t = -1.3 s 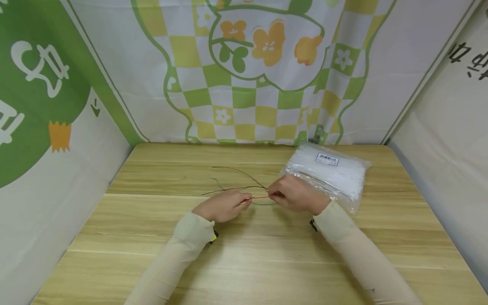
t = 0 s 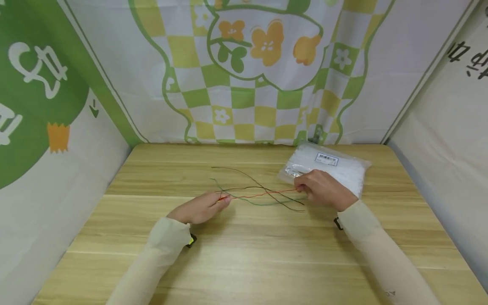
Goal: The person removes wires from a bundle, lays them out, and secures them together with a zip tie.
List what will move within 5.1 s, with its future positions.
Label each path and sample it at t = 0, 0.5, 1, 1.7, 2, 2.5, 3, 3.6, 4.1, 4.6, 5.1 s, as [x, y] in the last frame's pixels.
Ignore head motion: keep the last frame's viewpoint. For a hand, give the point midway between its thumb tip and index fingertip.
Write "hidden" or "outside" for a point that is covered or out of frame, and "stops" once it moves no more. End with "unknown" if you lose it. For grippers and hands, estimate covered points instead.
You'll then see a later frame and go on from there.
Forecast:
bunch of thin red, orange and yellow wires: [262, 194] [261, 194] [261, 195] [255, 194] [256, 194] [255, 198] [253, 198] [253, 203] stops
left hand: [219, 203] [212, 205] [209, 204] [193, 200] [194, 200] [195, 203] [194, 202] [193, 203] [207, 203] [221, 203] [236, 206]
right hand: [295, 186] [301, 187] [304, 187] [301, 191] [303, 192] [302, 197] [294, 199] [296, 196] [294, 195] [275, 199] [256, 202]

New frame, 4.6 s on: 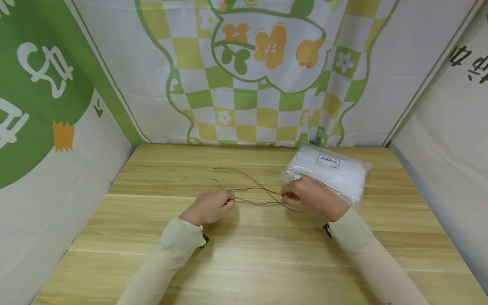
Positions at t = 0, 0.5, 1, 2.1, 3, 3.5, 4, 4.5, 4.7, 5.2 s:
left hand: [223, 203] [238, 207] [241, 210] [232, 211] [233, 206] [227, 190] [228, 189] [231, 201] [233, 201] [228, 210]
right hand: [277, 200] [257, 203] [261, 204] [286, 190] [283, 194] [277, 205] [282, 204] [295, 192] [299, 191] [301, 192]

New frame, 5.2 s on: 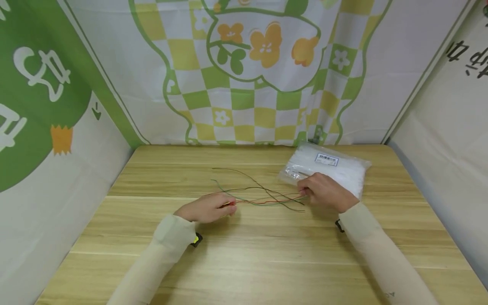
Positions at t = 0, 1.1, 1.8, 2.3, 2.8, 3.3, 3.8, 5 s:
left hand: [227, 210] [206, 205] [207, 202] [202, 207] [208, 208] [223, 206] [234, 208] [245, 210]
right hand: [299, 191] [303, 189] [299, 195] [296, 196] [296, 193] [284, 196] [267, 202] [258, 204]

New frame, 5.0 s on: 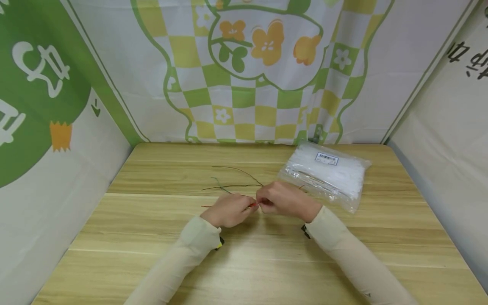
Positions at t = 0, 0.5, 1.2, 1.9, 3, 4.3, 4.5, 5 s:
left hand: [245, 209] [241, 210] [228, 207] [206, 205] [238, 208] [216, 201] stops
right hand: [258, 203] [256, 207] [280, 192] [302, 189] [281, 199] [291, 194] [292, 195] [289, 197]

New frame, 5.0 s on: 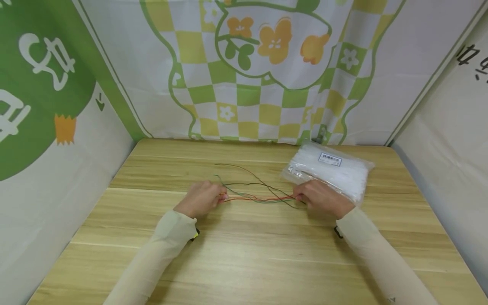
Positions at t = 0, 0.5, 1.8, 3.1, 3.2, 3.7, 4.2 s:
left hand: [217, 199] [216, 199] [236, 202] [246, 206] [247, 206] [238, 206] [237, 203]
right hand: [292, 197] [291, 198] [272, 197] [262, 198] [258, 200] [283, 190] [288, 188]

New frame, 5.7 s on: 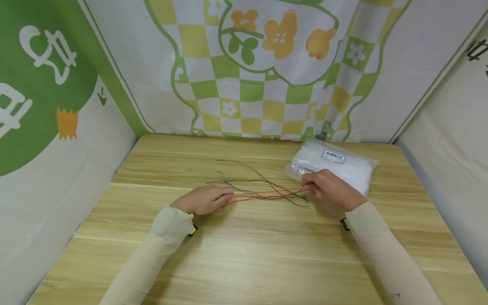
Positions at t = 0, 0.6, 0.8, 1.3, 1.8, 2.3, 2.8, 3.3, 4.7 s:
left hand: [223, 200] [218, 199] [216, 198] [215, 194] [224, 191] [227, 188] [228, 189] [224, 191] [211, 194]

